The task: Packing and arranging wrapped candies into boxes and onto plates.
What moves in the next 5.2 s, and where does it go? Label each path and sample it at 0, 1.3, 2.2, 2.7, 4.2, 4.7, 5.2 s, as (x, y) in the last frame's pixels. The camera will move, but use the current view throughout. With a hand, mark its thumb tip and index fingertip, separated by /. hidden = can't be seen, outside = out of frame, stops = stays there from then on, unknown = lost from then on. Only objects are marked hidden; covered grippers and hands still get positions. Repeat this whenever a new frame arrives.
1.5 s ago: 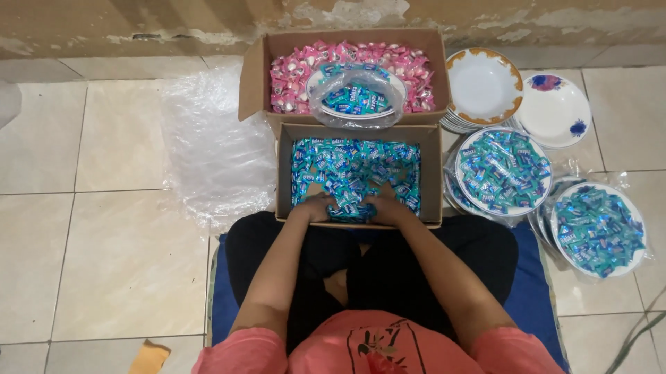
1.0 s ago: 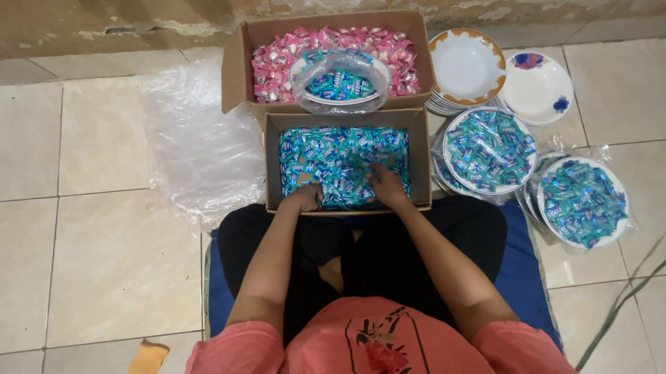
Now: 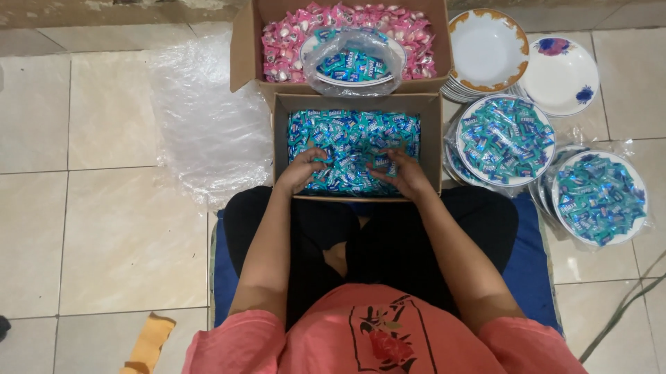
handful of blue wrapped candies: (319, 160) (356, 81) hidden hidden hidden hidden hidden
left hand: (323, 168)/(325, 159) (349, 87)/(368, 84) (310, 140)/(302, 119) (350, 166)/(350, 144) (316, 154)/(321, 152) (323, 166)/(329, 148) (315, 150)/(326, 143)
right hand: (389, 151)/(381, 153) (406, 122)/(392, 128) (391, 132)/(405, 119) (361, 153)/(356, 133) (385, 162)/(370, 154) (383, 165)/(377, 144) (391, 159)/(373, 145)

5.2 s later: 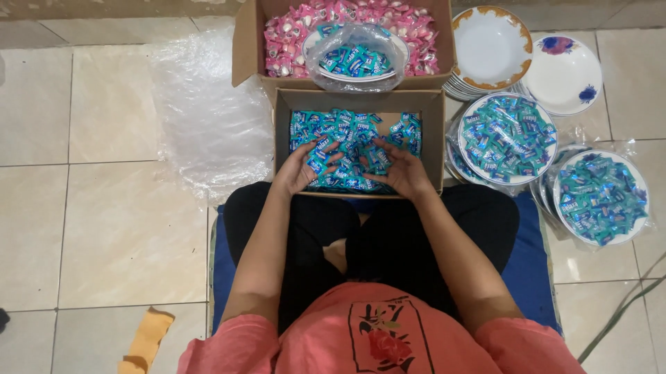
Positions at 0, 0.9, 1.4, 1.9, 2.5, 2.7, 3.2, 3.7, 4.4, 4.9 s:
handful of blue wrapped candies: (319, 159) (309, 157) (358, 55) hidden hidden hidden hidden hidden hidden hidden
left hand: (314, 143)/(326, 136) (310, 142)/(312, 138) (369, 64)/(368, 53) (388, 53)/(382, 54) (378, 56)/(367, 51) (370, 64)/(370, 56) (334, 181)/(329, 157) (321, 159)/(327, 152) (315, 150)/(324, 147) (302, 135)/(318, 143)
right hand: (391, 153)/(373, 139) (393, 88)/(398, 65) (378, 158)/(373, 149) (369, 161)/(367, 155) (369, 160)/(365, 155) (370, 161)/(366, 156) (363, 170)/(361, 148) (376, 159)/(374, 150) (375, 162)/(373, 149) (381, 166)/(374, 141)

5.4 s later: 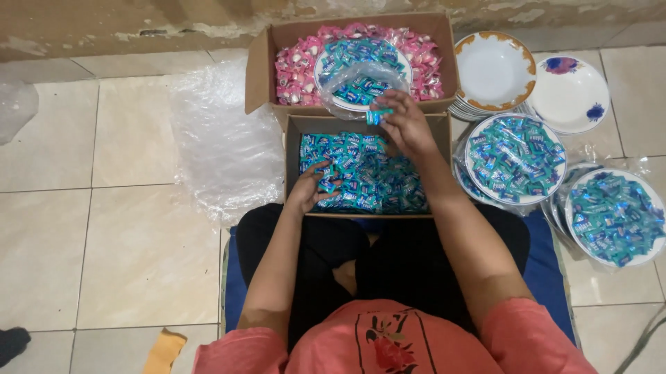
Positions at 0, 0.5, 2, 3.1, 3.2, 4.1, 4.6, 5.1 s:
handful of blue wrapped candies: hidden hidden hidden hidden hidden (388, 177) (393, 175) (384, 84)
left hand: (320, 172)/(326, 162) (321, 170)/(326, 161) (344, 183)/(343, 177) (320, 168)/(331, 166) (323, 171)/(330, 166) (336, 193)/(332, 193) (343, 191)/(331, 193) (338, 195)/(339, 190)
right hand: (383, 116)/(388, 90) (400, 125)/(397, 115) (395, 185)/(393, 177) (391, 174)/(395, 173) (387, 175)/(390, 172) (382, 181)/(385, 179) (392, 169)/(400, 166) (394, 75)/(382, 73)

